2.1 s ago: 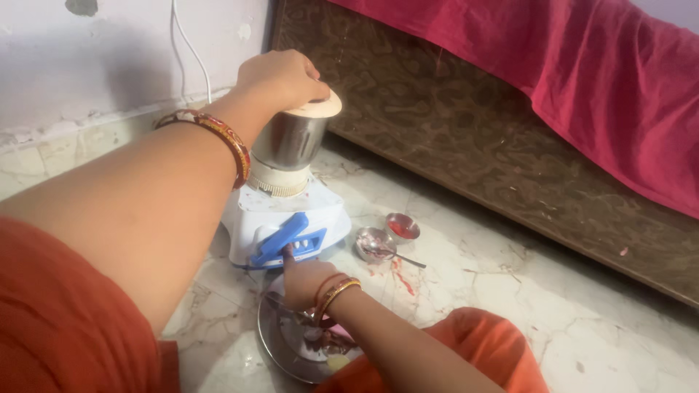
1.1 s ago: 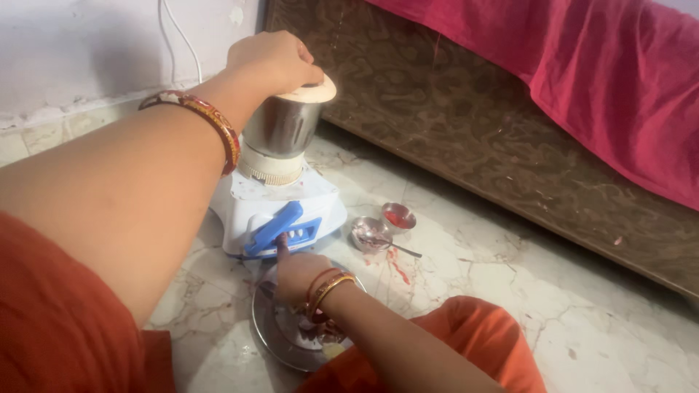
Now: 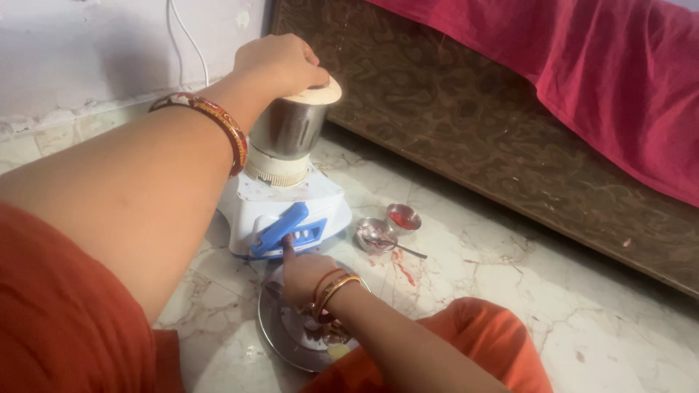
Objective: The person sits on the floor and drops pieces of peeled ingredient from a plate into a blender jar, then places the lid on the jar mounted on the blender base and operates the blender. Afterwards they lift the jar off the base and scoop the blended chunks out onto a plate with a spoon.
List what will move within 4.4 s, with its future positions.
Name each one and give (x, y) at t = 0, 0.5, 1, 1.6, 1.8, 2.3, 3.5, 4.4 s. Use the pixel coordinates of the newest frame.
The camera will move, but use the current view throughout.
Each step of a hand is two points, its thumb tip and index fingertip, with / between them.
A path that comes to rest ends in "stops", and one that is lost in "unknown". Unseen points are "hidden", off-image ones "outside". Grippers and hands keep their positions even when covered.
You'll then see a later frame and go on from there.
right hand: (293, 295)/(294, 230) (290, 294)/(294, 229) (296, 297)/(295, 231) (294, 297)/(295, 229) (295, 297)/(294, 230) (292, 294)/(294, 229) (289, 292)/(295, 228) (280, 283)/(278, 243)

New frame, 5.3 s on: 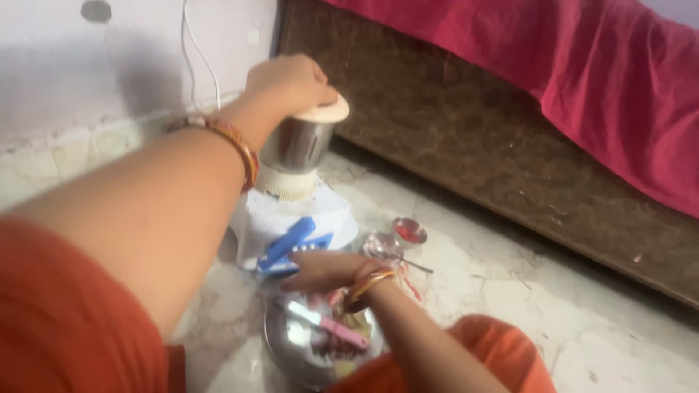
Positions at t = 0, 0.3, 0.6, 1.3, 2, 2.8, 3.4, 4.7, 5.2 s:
cream blender lid with clear center: (311, 106) (308, 107) (304, 101) (290, 101) (288, 98) (297, 95) (297, 104) (297, 109) (298, 109)
left hand: (332, 102)/(321, 86) (334, 107)/(322, 95) (321, 115)/(313, 90) (302, 158)/(249, 72) (316, 144)/(290, 96) (325, 148)/(283, 84) (320, 156)/(260, 89) (319, 160)/(261, 94) (317, 160)/(264, 99)
right hand: (278, 281)/(288, 258) (323, 134)/(318, 144) (307, 84)/(312, 54) (265, 125)/(282, 80) (259, 112)/(285, 88) (274, 107)/(294, 80) (263, 88)/(280, 82) (264, 81)/(276, 86) (271, 93)/(273, 92)

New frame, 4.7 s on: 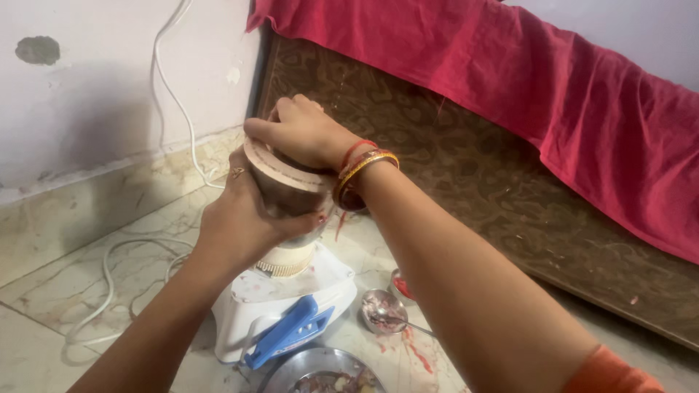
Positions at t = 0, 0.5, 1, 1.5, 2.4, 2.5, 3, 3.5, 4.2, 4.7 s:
stainless steel blender jar: (287, 214) (288, 213) (289, 214) (288, 213) (295, 198) (295, 199) (294, 197) (293, 211) stops
cream blender lid with clear center: (289, 159) (290, 160) (291, 160) (299, 139) (390, 123) (388, 123) (338, 146) (302, 160) (295, 162) (292, 162)
left hand: (320, 222)/(249, 145) (319, 224)/(252, 151) (322, 222)/(251, 152) (322, 226)/(241, 136) (323, 237)/(246, 159) (323, 239)/(243, 162) (326, 229)/(253, 145) (326, 231)/(239, 125) (323, 227)/(260, 142) (321, 227)/(255, 144)
right hand: (253, 131)/(265, 133) (260, 143)/(260, 140) (254, 132)/(275, 129) (276, 88)/(317, 83) (423, 107)/(386, 95) (420, 105)/(384, 92) (334, 120)/(332, 101) (288, 142)/(276, 130) (281, 143)/(280, 131) (283, 142)/(283, 130)

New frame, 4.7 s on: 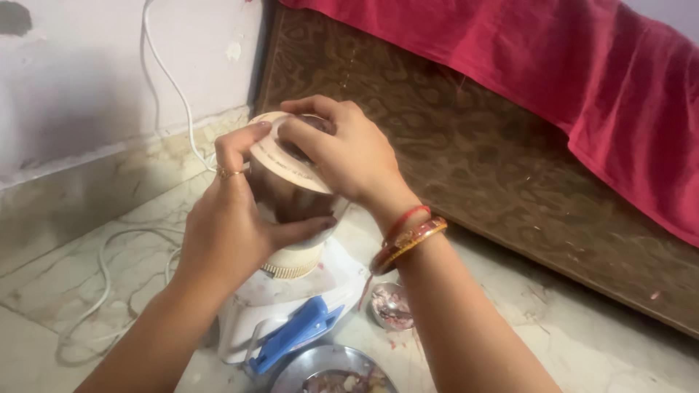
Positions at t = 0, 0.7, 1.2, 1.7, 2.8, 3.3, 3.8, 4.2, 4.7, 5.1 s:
stainless steel blender jar: (297, 213) (310, 229) stops
cream blender lid with clear center: (298, 151) (308, 140) (325, 152) hidden (323, 151) stops
left hand: (330, 224)/(256, 130) (339, 112)/(293, 95) (374, 155)/(343, 131) unknown
right hand: (288, 128)/(287, 113) (329, 110)/(333, 93) (320, 336)/(313, 320) (301, 363)/(306, 314) (306, 354)/(300, 315) (311, 347)/(298, 318) (361, 241)/(369, 217) (349, 166)/(346, 124) (349, 171)/(346, 131) (350, 170)/(345, 131)

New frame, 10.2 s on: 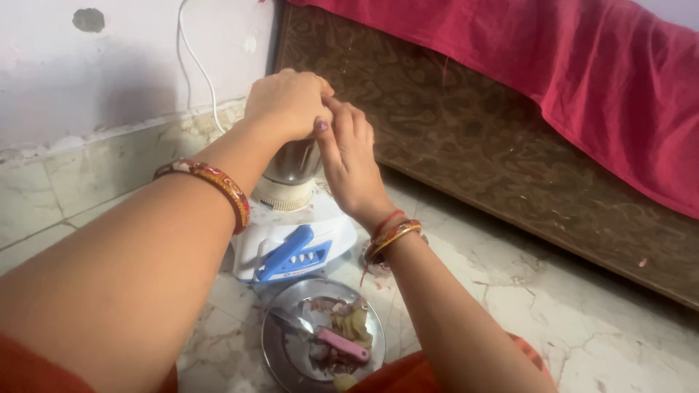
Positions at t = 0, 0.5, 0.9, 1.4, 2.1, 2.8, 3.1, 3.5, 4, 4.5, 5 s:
cream blender lid with clear center: (305, 111) (306, 112) (306, 113) (307, 110) (309, 109) (310, 114) (309, 115) (301, 112) (284, 105) (292, 102) (285, 104)
left hand: (325, 115)/(326, 95) (322, 111)/(326, 98) (322, 111)/(326, 98) (330, 113)/(329, 97) (346, 117)/(326, 94) (348, 119)/(328, 97) (326, 102)/(326, 96) (310, 96)/(299, 74) (310, 172)/(241, 80) (325, 154)/(256, 73) (314, 155)/(251, 85)
right hand: (322, 123)/(325, 96) (318, 132)/(327, 92) (317, 136)/(331, 96) (316, 151)/(339, 101) (290, 294)/(282, 264) (307, 284)/(291, 267) (333, 175)/(350, 124) (303, 145)/(324, 97) (262, 127)/(296, 85) (269, 115)/(294, 85) (255, 125)/(281, 86)

